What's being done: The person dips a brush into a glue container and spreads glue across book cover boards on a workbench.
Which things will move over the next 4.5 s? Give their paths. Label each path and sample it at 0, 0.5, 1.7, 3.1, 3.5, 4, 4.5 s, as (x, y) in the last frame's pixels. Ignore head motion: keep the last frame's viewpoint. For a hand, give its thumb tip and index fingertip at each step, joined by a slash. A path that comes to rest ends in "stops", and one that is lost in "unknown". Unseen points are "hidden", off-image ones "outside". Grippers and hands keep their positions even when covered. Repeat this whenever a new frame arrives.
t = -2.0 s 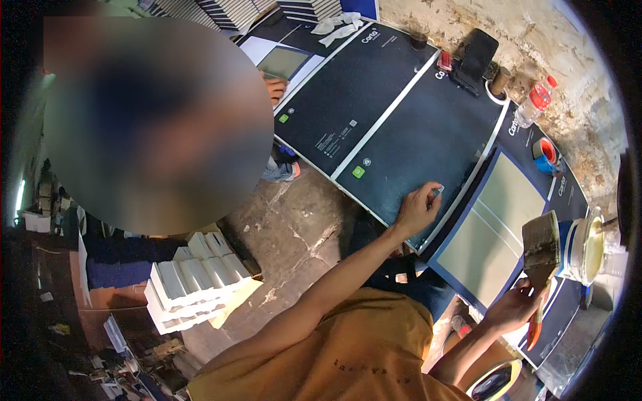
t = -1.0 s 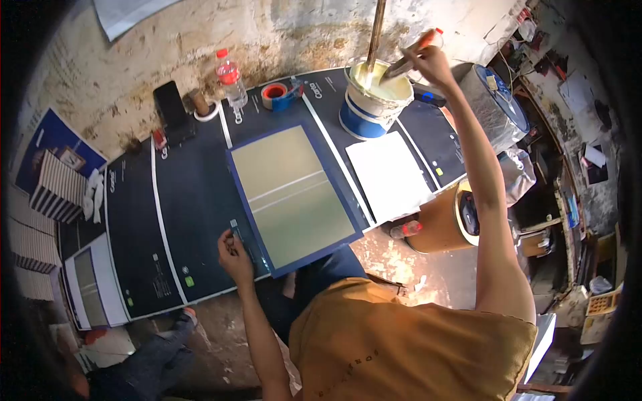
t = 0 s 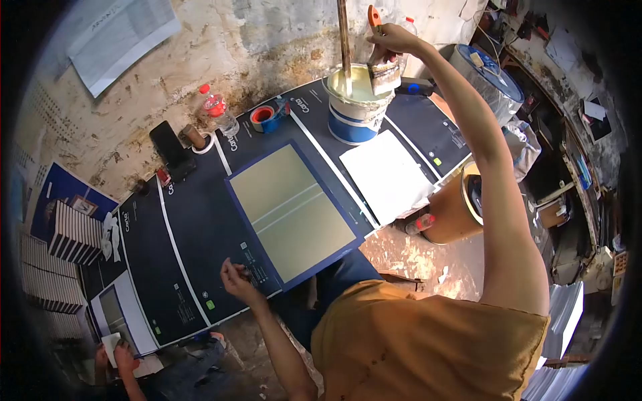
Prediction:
wide brush with orange-tipped handle: (380, 52) (266, 129) (327, 227) (308, 128) (312, 117) (261, 134) (219, 128)
left hand: (229, 265)/(231, 259) (263, 245)/(269, 233) (241, 270)/(254, 241) (245, 263)/(261, 242) stops
right hand: (367, 39)/(377, 48) (256, 135)/(252, 114) (314, 227)/(321, 223) (306, 129)/(303, 122) (303, 123)/(305, 114) (258, 148)/(252, 138) (215, 145)/(220, 135)

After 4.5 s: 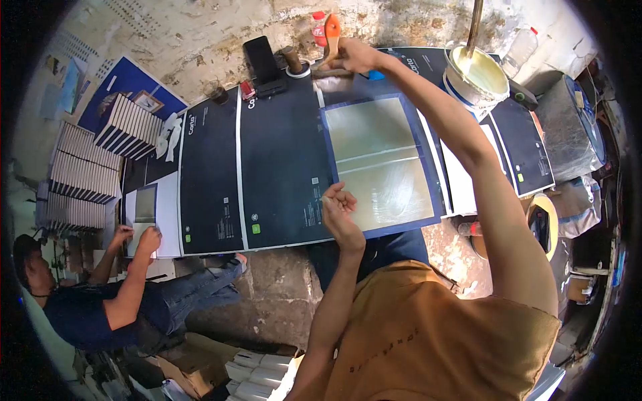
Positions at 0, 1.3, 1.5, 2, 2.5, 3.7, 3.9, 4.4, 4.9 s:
wide brush with orange-tipped handle: (332, 55) (449, 143) (445, 166) (463, 200) (523, 219) (337, 211) (333, 190) (364, 264) (377, 248)
left hand: (322, 199)/(344, 184) (321, 204)/(341, 180) (326, 201)/(341, 179) (333, 194)/(348, 179) (452, 142)/(437, 130) (362, 89)/(349, 106) (362, 88)/(347, 109) (361, 86)/(342, 109) (365, 89)/(341, 115)
right hand: (323, 70)/(330, 63) (443, 131)/(445, 139) (435, 160)/(441, 164) (455, 196)/(459, 199) (527, 210)/(526, 210) (333, 215)/(318, 202) (334, 199)/(324, 187) (366, 264)/(350, 255) (377, 256)/(362, 243)

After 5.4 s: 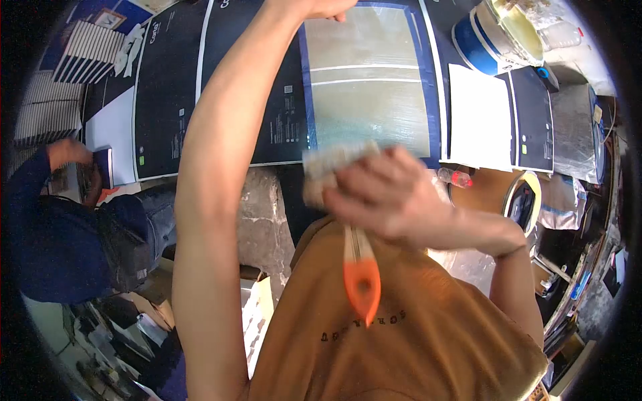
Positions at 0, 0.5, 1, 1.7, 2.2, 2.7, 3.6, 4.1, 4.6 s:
wide brush with orange-tipped handle: (353, 219) (385, 167) (415, 174) (458, 179) (478, 164) (466, 147) (516, 121) outside outside
left hand: outside/(337, 18) outside/(338, 15) outside/(337, 16) outside/(329, 2) outside/(325, 2) outside/(332, 2) (340, 160)/(335, 148) (346, 160)/(333, 145) (346, 159)/(337, 146)
right hand: (352, 207)/(333, 194) (374, 148)/(356, 132) (408, 168)/(400, 154) (466, 203)/(445, 175) (480, 187)/(464, 158) (474, 164)/(462, 145) (504, 104)/(506, 112) outside outside

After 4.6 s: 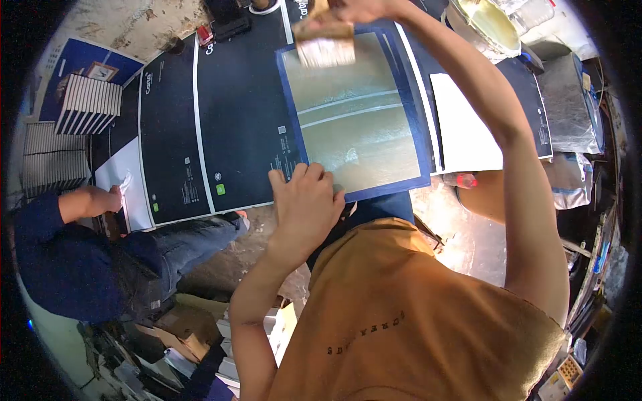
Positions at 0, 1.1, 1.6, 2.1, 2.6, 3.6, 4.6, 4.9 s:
wide brush with orange-tipped handle: (321, 18) (471, 67) (506, 129) (527, 163) (351, 79) (527, 147) (277, 5) (253, 112)
blue-edged book cover board: (350, 106) (350, 106) (350, 106) (350, 106) (350, 106) (341, 108) (335, 111) (335, 111)
left hand: (340, 194)/(330, 183) (323, 169)/(306, 140) (322, 168)/(307, 140) (319, 167)/(305, 140) (322, 192)/(311, 168) (276, 116)/(256, 100) (369, 187)/(349, 167) (373, 193)/(350, 166)
right hand: (315, 32)/(313, 26) (455, 57)/(462, 54) (499, 113)/(502, 120) (523, 148)/(522, 156) (328, 89)/(344, 89) (530, 134)/(528, 135) (268, 22)/(276, 11) (256, 135)/(257, 118)

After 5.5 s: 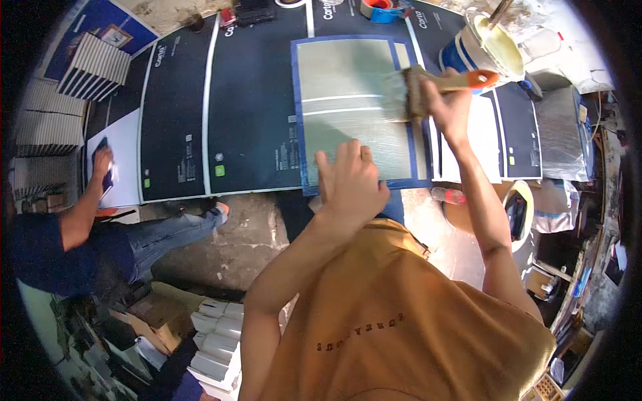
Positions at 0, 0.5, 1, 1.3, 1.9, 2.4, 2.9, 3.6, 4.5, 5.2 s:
wide brush with orange-tipped handle: (433, 86) (490, 83) outside (349, 22) (424, 84) (445, 160) (422, 133) (440, 163) (424, 169) (367, 30)
left hand: (381, 184)/(364, 154) (298, 104)/(293, 102) (299, 103)/(301, 110) stops
right hand: (425, 80)/(432, 86) (484, 70)/(485, 69) outside/(392, 0) (334, 29)/(348, 27) (404, 81)/(412, 106) (434, 152)/(444, 161) (407, 117)/(415, 122) (421, 165)/(424, 145) (424, 182)/(414, 168) (354, 29)/(363, 32)

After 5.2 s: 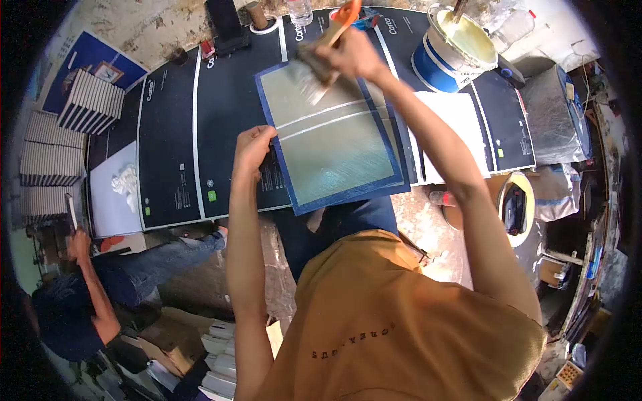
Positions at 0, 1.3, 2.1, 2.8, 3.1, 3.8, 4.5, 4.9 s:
wide brush with orange-tipped handle: (325, 48) (473, 128) (519, 172) (512, 164) (510, 162) (512, 151) (503, 145) (500, 142)
blue-edged book cover board: (325, 117) (321, 117) (176, 175) (152, 195) stops
left hand: (274, 130)/(277, 135) (274, 132)/(276, 132) (150, 172)/(144, 171) (204, 127)/(195, 116) (267, 118)/(256, 107) (346, 159)/(329, 138) (343, 162)/(329, 144) (341, 162)/(329, 145)
right hand: (312, 50)/(323, 50) (466, 122)/(473, 116) (523, 165)/(522, 160) (516, 157)/(513, 153) (511, 155)/(509, 150) (509, 151)/(521, 140) (508, 138)/(506, 133) (503, 136)/(504, 129)

